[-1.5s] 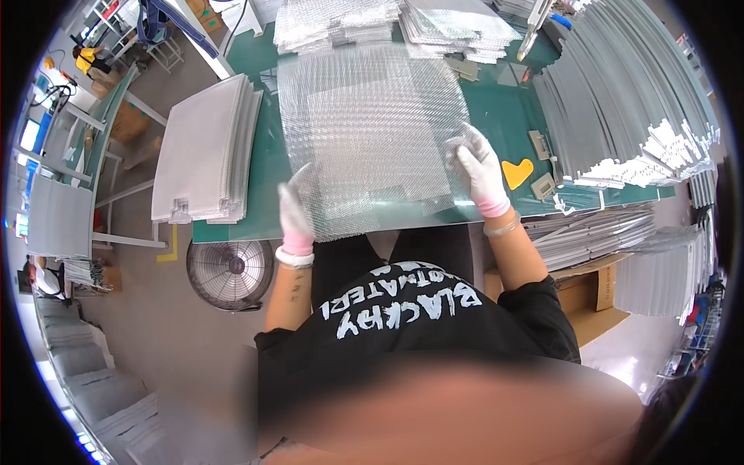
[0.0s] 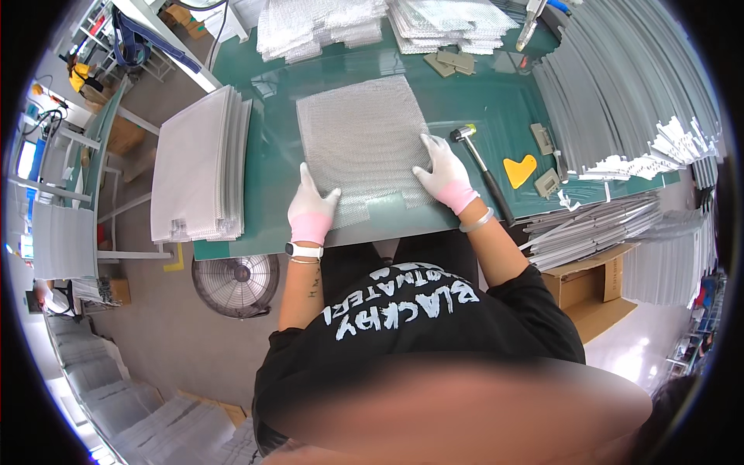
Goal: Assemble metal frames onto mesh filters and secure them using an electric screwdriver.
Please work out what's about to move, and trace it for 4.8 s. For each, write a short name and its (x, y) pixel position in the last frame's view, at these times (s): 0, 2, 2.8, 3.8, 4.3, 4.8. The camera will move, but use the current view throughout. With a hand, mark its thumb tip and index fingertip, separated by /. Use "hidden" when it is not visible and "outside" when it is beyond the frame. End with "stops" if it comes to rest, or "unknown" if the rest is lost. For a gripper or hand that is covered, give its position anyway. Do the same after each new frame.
silver mesh filter panel: hidden (316, 106) (368, 141) (381, 162) (371, 167) (378, 177)
gray-beige plastic latch: (453, 59) (453, 59) (453, 59) (453, 57) (435, 129) (399, 258)
left hand: (337, 190)/(299, 162) (303, 193)/(284, 168) (350, 193)/(317, 163) (357, 223)/(337, 184) (363, 243)/(374, 243) (369, 252)/(380, 246)
right hand: (417, 168)/(425, 134) (439, 172)/(463, 114) (439, 191)/(450, 164) (453, 63)/(454, 47) (437, 122)/(440, 109) (406, 246)/(395, 253)

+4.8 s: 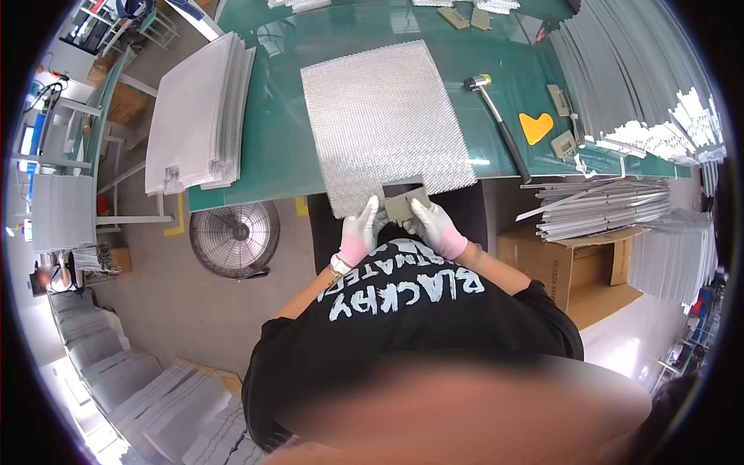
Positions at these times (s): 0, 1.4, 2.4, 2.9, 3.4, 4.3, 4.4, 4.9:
silver mesh filter panel: (384, 122) (384, 122) (410, 142) (409, 137) (410, 147) (406, 139) stops
gray-beige plastic latch: (406, 205) (413, 199) (464, 206) (451, 201) (457, 209) (442, 203) stops
left hand: (373, 205)/(384, 199) (395, 213)/(397, 202) (441, 196)/(445, 160) (428, 184)/(437, 153) (430, 200)/(440, 167) (424, 184)/(433, 157) (431, 181)/(435, 156) (439, 176)/(431, 154)
right hand: (413, 200)/(400, 208) (406, 197)/(392, 207) (458, 189)/(450, 190) (436, 186)/(430, 186) (447, 191)/(440, 195) (427, 211)/(421, 219) (430, 206)/(422, 213) (432, 192)/(422, 189)

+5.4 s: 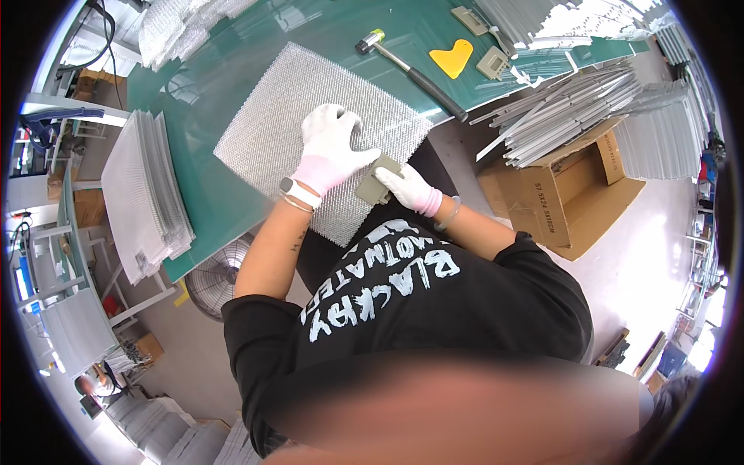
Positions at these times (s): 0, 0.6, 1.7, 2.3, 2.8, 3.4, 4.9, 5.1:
silver mesh filter panel: (317, 130) (319, 124) (293, 98) (293, 98) (266, 107) (239, 93) (230, 55) (220, 58)
gray-beige plastic latch: (378, 179) (367, 178) (316, 151) (316, 151) (275, 175) (257, 140) (300, 139) (311, 163)
aluminum frame strip: hidden hidden (362, 186) (436, 235) (429, 233) (420, 221) (441, 233) (423, 238)
left hand: (373, 152)/(356, 129) (360, 149)/(359, 129) (169, 274)/(188, 249) (271, 256)/(258, 234) (323, 145)/(344, 123) (305, 95)/(313, 86) (229, 200)/(202, 182) (237, 242)/(199, 214)
right hand: (377, 171)/(366, 172) (360, 184)/(360, 194) (528, 121)/(496, 114) (384, 0)/(374, 14) (383, 139)/(383, 105) (360, 137)/(349, 114) (388, 71)/(373, 70) (413, 87)/(409, 90)

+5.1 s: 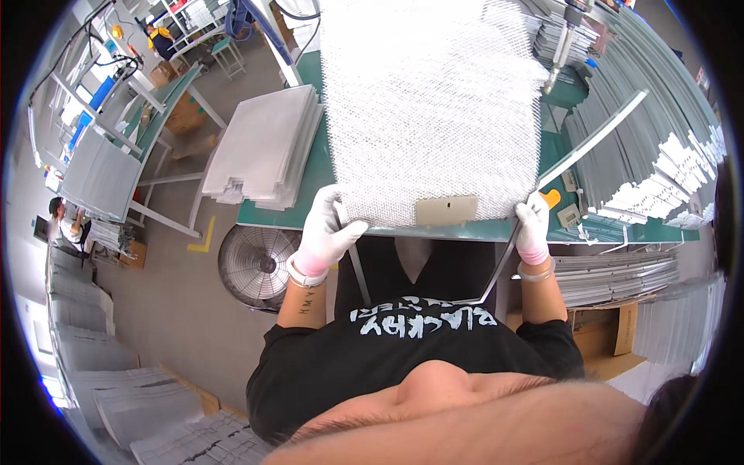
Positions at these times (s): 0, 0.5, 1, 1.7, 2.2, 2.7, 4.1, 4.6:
silver mesh filter panel: (430, 110) (422, 80) (443, 15) (425, 56) (430, 70) (419, 93) (423, 137) (441, 154)
gray-beige plastic latch: (446, 209) (441, 175) (439, 95) (426, 143) (432, 149) (428, 152) (430, 178) hidden
aluminum frame strip: (482, 298) (476, 262) (482, 201) (482, 192) (485, 189) (482, 182) (484, 182) (520, 143)
left hand: (365, 223)/(351, 187) (330, 187)/(286, 132) (331, 97)/(323, 77) (360, 146)/(356, 131) (342, 90)/(343, 81) (330, 116)/(328, 102) (344, 142)/(340, 116) (349, 167)/(353, 160)
right hand: (518, 203)/(515, 204) (523, 171)/(522, 154) (523, 104)/(522, 96) (489, 143)/(491, 131) (513, 102)/(516, 109) (504, 106)/(507, 99) (507, 135)/(502, 112) (533, 138)/(527, 138)

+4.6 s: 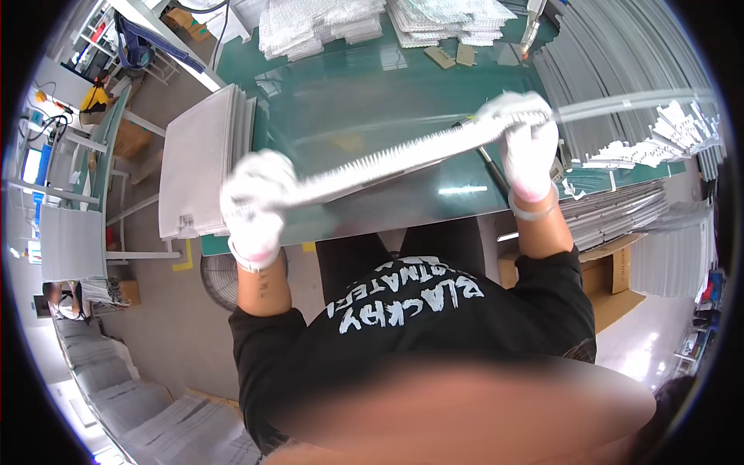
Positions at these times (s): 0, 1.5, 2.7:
silver mesh filter panel: (389, 163) (395, 227) (366, 133)
gray-beige plastic latch: hidden (379, 174) (377, 190)
aluminum frame strip: (494, 137) (433, 152) (451, 181)
left hand: (279, 216)/(282, 201) (247, 304)/(303, 279) (248, 127)/(240, 152)
right hand: (510, 121)/(500, 114) (529, 195)/(523, 180) (427, 171)/(457, 128)

